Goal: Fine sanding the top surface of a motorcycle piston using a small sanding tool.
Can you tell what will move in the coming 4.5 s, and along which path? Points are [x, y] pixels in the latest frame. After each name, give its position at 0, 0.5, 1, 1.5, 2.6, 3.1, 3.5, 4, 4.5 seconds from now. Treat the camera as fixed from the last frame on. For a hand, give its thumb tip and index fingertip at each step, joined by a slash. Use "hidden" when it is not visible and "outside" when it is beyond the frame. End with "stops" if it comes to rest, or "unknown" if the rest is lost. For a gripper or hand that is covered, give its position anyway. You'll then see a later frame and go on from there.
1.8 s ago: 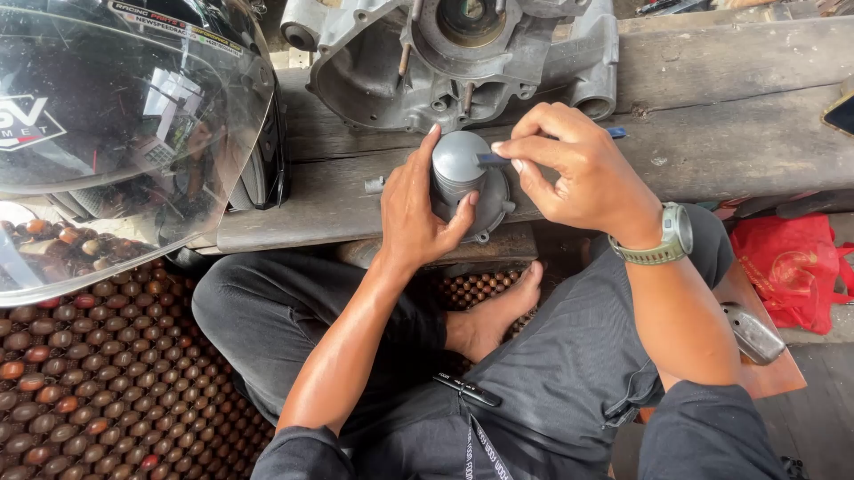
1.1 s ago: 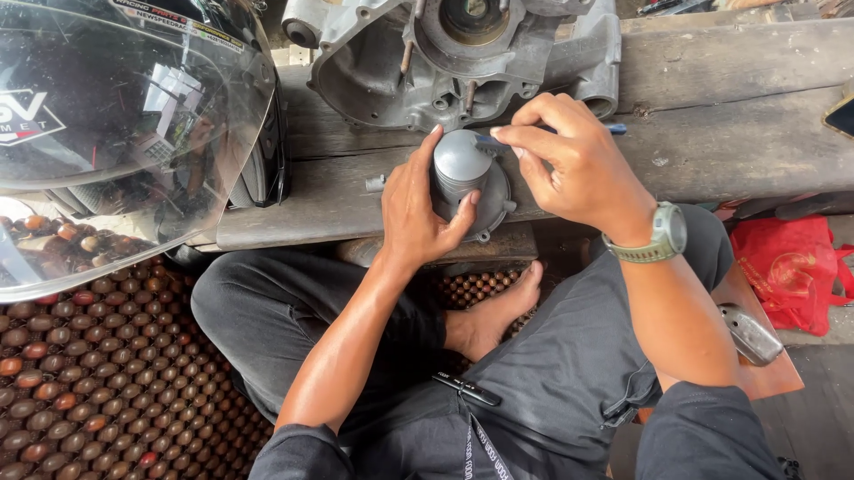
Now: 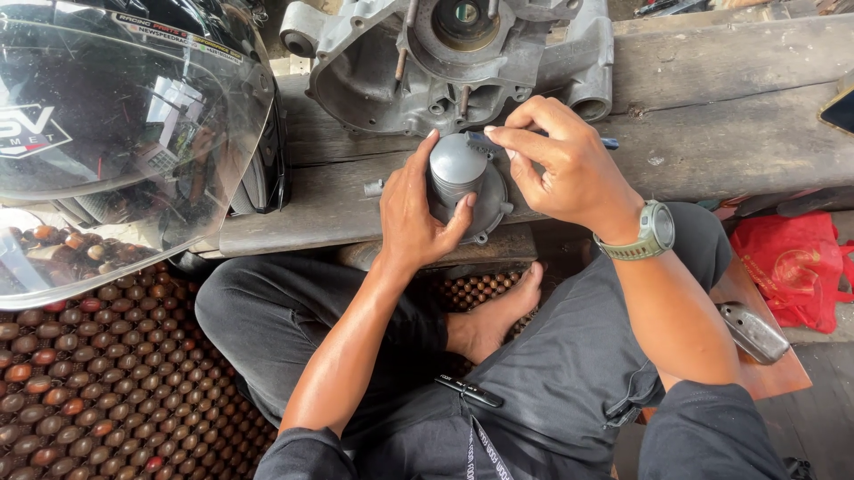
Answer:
right hand: [517, 140]/[494, 145] [515, 147]/[497, 155] [511, 161]/[497, 171] [511, 160]/[493, 170] [521, 144]/[500, 151] [524, 141]/[501, 147] [519, 149]/[500, 158] [523, 139]/[501, 145] [518, 136]/[496, 140]

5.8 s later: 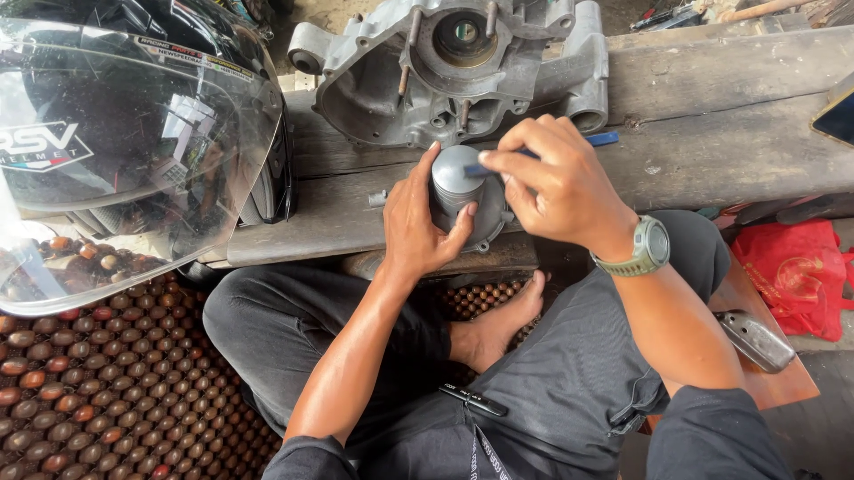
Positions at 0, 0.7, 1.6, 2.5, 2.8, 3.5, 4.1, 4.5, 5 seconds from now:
right hand: [509, 164]/[490, 171] [520, 150]/[501, 153] [521, 147]/[502, 151] [522, 149]/[504, 155] [510, 167]/[494, 176] [516, 156]/[493, 152] [503, 178]/[483, 179] [504, 176]/[482, 175] [503, 169]/[484, 169]

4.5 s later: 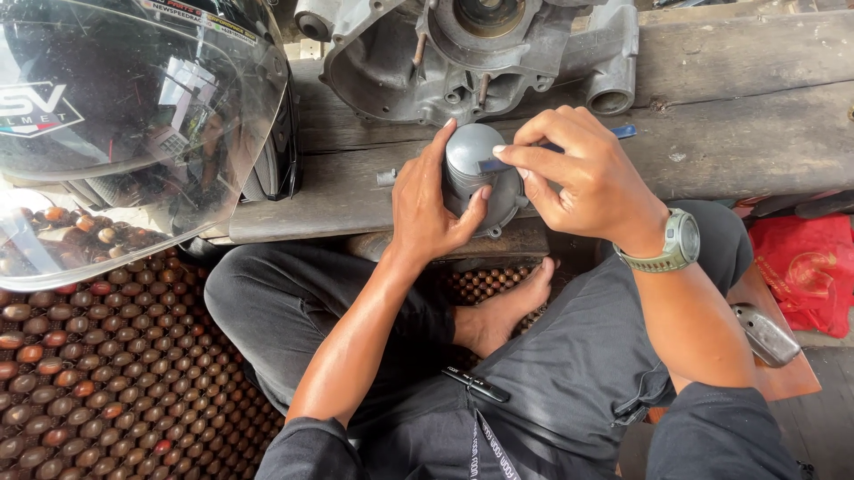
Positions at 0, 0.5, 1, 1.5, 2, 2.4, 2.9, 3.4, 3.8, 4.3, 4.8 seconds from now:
blue flat sanding stick: [554, 148] [554, 142] [559, 140] [566, 131] [568, 129] [563, 134] [563, 135] [564, 133] [558, 138] [570, 128] [569, 124]
right hand: [523, 159]/[500, 156] [523, 150]/[502, 150] [531, 146]/[505, 146] [541, 132]/[514, 128] [548, 132]/[517, 125] [536, 134]/[509, 134] [539, 134]/[510, 129] [542, 133]/[510, 131] [526, 139]/[502, 138] [543, 130]/[514, 126] [544, 131]/[515, 125]

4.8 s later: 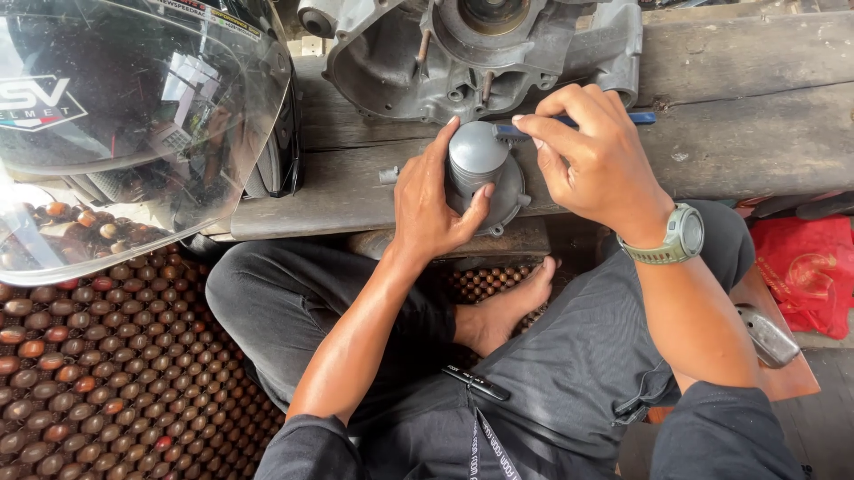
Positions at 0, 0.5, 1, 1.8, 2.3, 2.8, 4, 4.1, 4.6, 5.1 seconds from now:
blue flat sanding stick: [572, 123] [567, 128] [557, 136] [553, 134] [577, 118] [572, 126] [567, 131] [545, 145] [574, 124] [577, 123]
right hand: [548, 130]/[518, 123] [537, 130]/[511, 127] [528, 142]/[502, 143] [520, 151]/[499, 157] [541, 132]/[524, 136] [537, 140]/[519, 143] [527, 143]/[509, 149] [506, 159]/[491, 171] [532, 135]/[524, 153] [542, 131]/[527, 149]

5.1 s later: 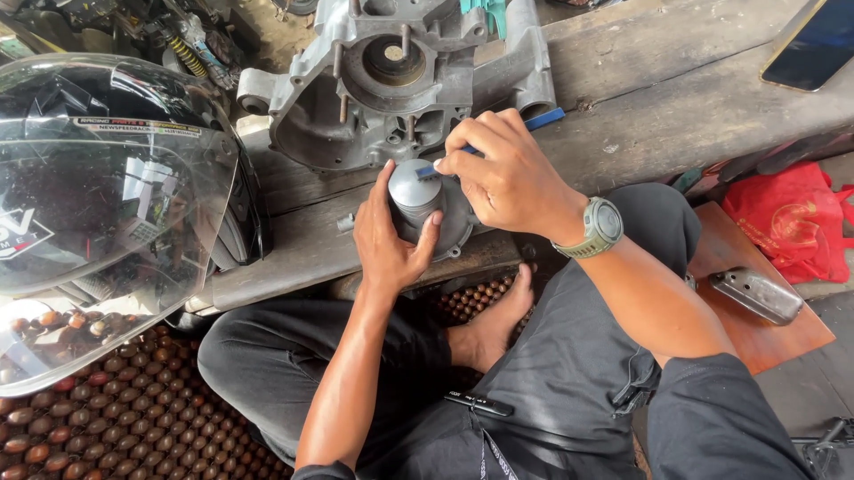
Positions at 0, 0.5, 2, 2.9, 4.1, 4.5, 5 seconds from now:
blue flat sanding stick: [487, 145] [485, 146] [482, 149] [482, 145] [478, 152] [489, 141] [474, 160]
right hand: [459, 158]/[450, 177] [459, 161]/[452, 178] [458, 165]/[446, 181] [456, 161]/[444, 175] [453, 166]/[442, 182] [461, 155]/[450, 170] [448, 175]/[434, 191]

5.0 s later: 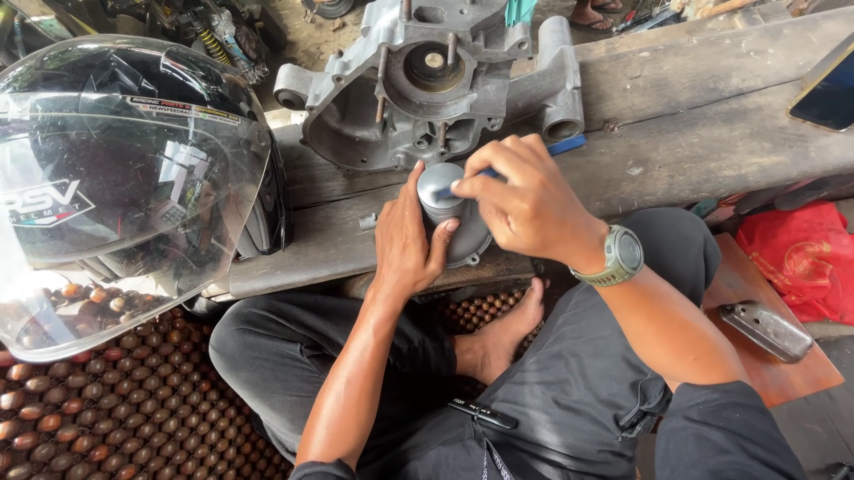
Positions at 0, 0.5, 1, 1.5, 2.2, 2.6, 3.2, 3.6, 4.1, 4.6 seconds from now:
blue flat sanding stick: [506, 169] [506, 166] [521, 154] [505, 170] [517, 160] [514, 164] [518, 157] [521, 154] [503, 174] [512, 163]
right hand: [479, 182]/[462, 196] [477, 179]/[468, 195] [494, 165]/[480, 176] [477, 182]/[461, 197] [487, 170]/[475, 181] [484, 177]/[469, 187] [490, 170]/[474, 181] [492, 165]/[478, 176] [469, 190]/[458, 204] [485, 174]/[474, 189]

